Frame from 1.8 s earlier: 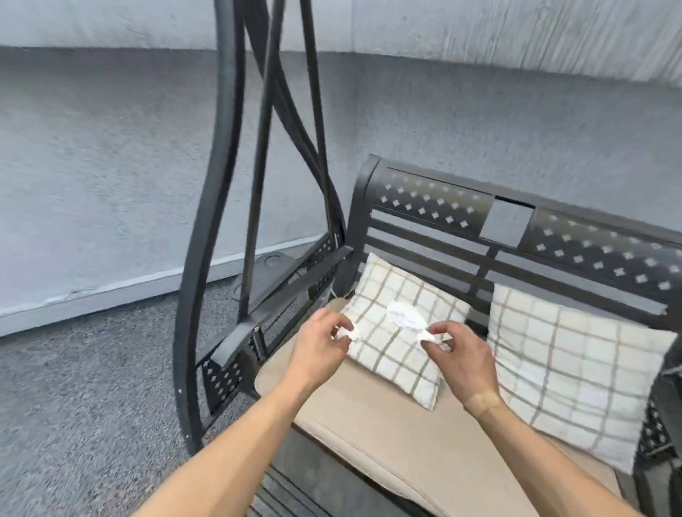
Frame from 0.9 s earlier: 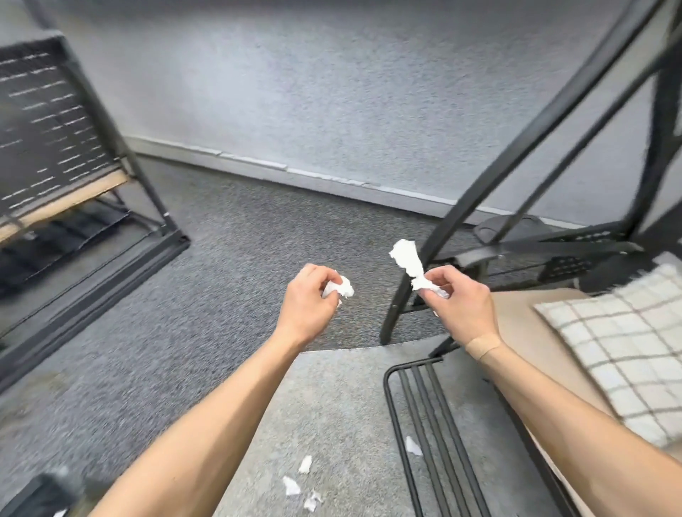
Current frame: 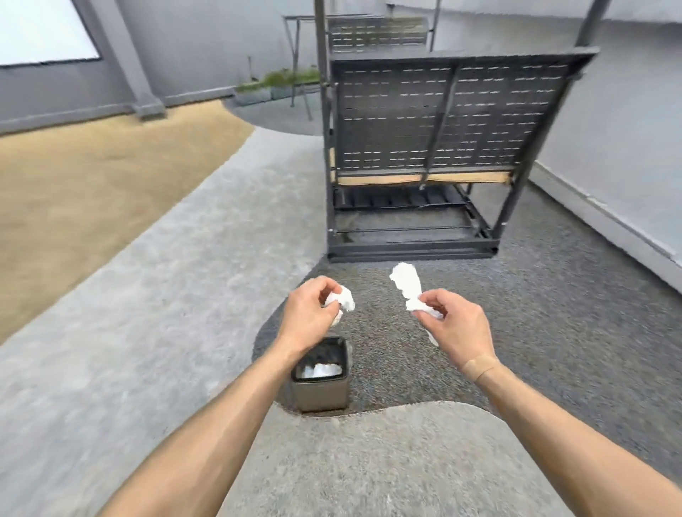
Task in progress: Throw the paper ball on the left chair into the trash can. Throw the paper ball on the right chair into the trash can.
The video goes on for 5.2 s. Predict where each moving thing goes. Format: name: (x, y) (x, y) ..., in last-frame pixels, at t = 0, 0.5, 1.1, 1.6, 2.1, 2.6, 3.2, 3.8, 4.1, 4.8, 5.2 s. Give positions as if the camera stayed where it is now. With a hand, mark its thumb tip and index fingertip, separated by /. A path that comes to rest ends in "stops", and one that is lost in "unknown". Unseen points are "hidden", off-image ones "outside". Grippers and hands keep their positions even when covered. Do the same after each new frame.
small crumpled white tissue: (341, 301) (299, 269) (304, 266) (298, 323) (305, 354) (309, 335) hidden hidden hidden hidden hidden
long twisted white tissue: (410, 289) (338, 252) (335, 254) (330, 311) (330, 350) (317, 335) hidden hidden hidden hidden hidden
left hand: (334, 306)/(340, 294) (298, 269)/(301, 261) (301, 268)/(300, 263) (295, 320)/(293, 320) (300, 351)/(299, 352) (294, 330)/(292, 331) (230, 259)/(213, 247) outside unknown
right hand: (413, 313)/(417, 302) (345, 266)/(349, 259) (340, 264)/(341, 261) (335, 317)/(336, 316) (331, 353)/(334, 353) (322, 327)/(326, 323) (252, 240)/(248, 225) (34, 302)/outside outside unknown

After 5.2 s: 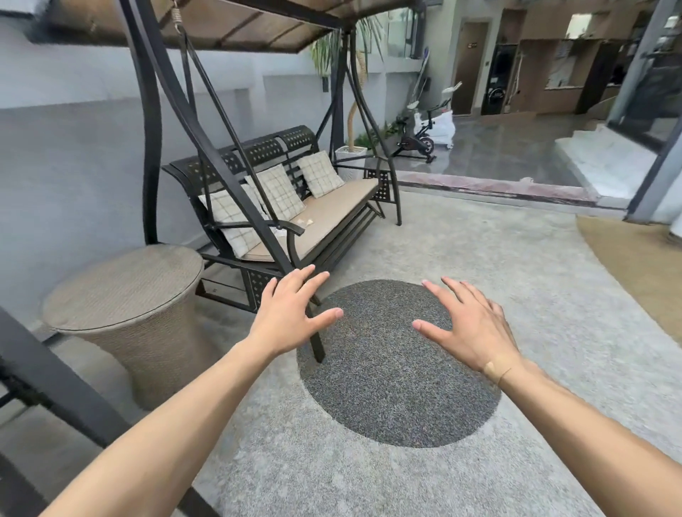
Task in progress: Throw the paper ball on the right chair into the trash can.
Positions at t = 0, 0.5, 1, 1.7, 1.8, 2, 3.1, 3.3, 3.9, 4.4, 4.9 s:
left hand: (339, 310)/(326, 271) (370, 243)/(354, 222) (336, 216)/(326, 203) (326, 186)/(318, 181) (329, 182)/(321, 177) (337, 173)/(329, 169) (326, 171)/(317, 170) (318, 175)/(308, 175) (298, 182)/(286, 184) (296, 201)/(285, 202) (287, 232)/(277, 229)
right hand: (415, 321)/(427, 277) (427, 246)/(432, 220) (371, 215)/(376, 197) (355, 185)/(359, 174) (357, 180)/(360, 170) (364, 172)/(366, 163) (345, 163)/(344, 158) (336, 166)/(334, 162) (312, 170)/(308, 168) (307, 184)/(302, 184) (310, 220)/(307, 220)

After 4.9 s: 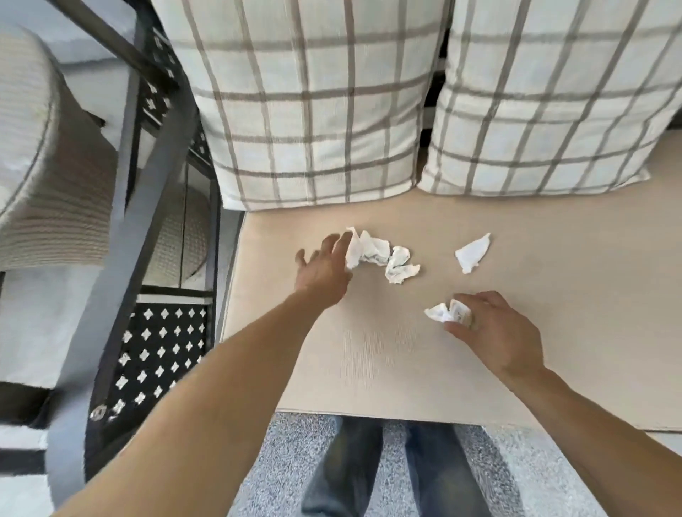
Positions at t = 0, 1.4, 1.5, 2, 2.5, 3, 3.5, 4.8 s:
crumpled white paper ball: (365, 248) (370, 254) (369, 256) (358, 257) (346, 259) (269, 251) outside hidden
crumpled white paper ball: (401, 267) (401, 267) (401, 267) (398, 259) (400, 265) (404, 211) hidden hidden
small folded white paper wad: (472, 253) (463, 259) (456, 263) (406, 289) (407, 283) (429, 241) hidden hidden
left hand: (349, 270)/(346, 229) (363, 260)/(358, 256) (361, 261)/(356, 257) (379, 242)/(401, 223) (336, 257)/(348, 262) (252, 259)/(273, 246) outside unknown
right hand: (446, 322)/(453, 299) (464, 266)/(457, 260) (458, 271)/(452, 257) (415, 286)/(397, 256) (411, 280)/(406, 280) (429, 237)/(425, 234) unknown

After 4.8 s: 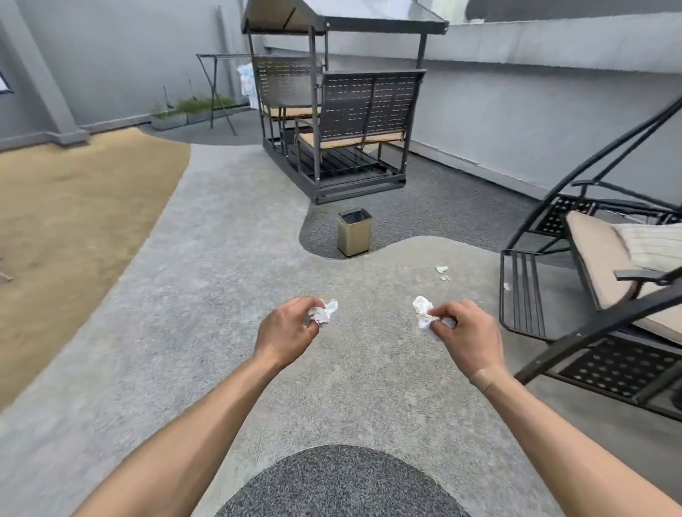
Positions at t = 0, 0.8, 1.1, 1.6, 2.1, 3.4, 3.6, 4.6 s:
crumpled white paper ball: (323, 312) (363, 215) (356, 198) (339, 173) (344, 155) (342, 148) (342, 157) (350, 216)
crumpled white paper ball: (422, 307) (419, 212) (403, 198) (379, 171) (376, 154) (364, 147) (363, 157) (357, 216)
left hand: (315, 318)/(322, 305) (361, 219)/(360, 212) (353, 202)/(353, 196) (337, 176)/(337, 171) (341, 158)/(343, 153) (341, 150)/(341, 147) (340, 159)/(341, 156) (350, 217)/(347, 216)
right hand: (430, 322)/(428, 313) (425, 217)/(423, 213) (407, 204)/(406, 199) (382, 174)/(380, 170) (379, 156)/(378, 153) (364, 146)/(364, 146) (363, 156)/(364, 155) (358, 215)/(359, 215)

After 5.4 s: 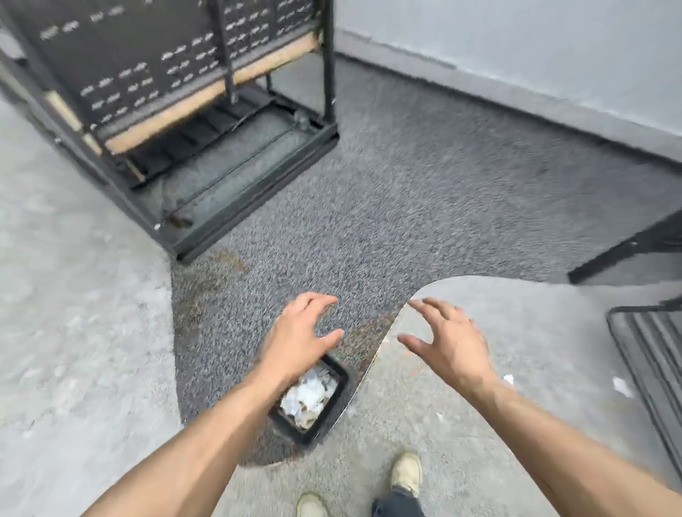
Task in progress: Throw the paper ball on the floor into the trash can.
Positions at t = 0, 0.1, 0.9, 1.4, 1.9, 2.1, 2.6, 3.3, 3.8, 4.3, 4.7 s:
oblong white paper wad: (502, 391) (502, 391) (502, 391) (502, 391) (502, 391) (502, 391) (502, 391) (502, 391) (502, 399) (486, 400) (496, 393)
ragged white paper wad: hidden hidden (523, 415) (523, 415) (523, 415) (523, 415) (523, 415) (529, 408) (591, 396) (609, 381) (600, 386)
flat white paper scrap: (622, 387) (622, 387) (622, 387) (622, 387) (622, 387) (622, 387) (622, 387) (622, 387) (622, 387) (618, 381) (606, 386)
left hand: (349, 327)/(344, 294) (391, 316)/(388, 278) outside outside outside (631, 349)/(637, 341) (525, 379)/(537, 381) (521, 380)/(515, 383) (525, 403)/(519, 406) (500, 393)/(494, 393) (509, 385)/(500, 392)
right hand: (406, 335)/(418, 301) (453, 337)/(467, 298) outside outside outside (666, 390)/(679, 389) (543, 416)/(548, 407) (536, 410)/(535, 414) (591, 399)/(593, 401) (614, 387)/(614, 387) (607, 394)/(606, 392)

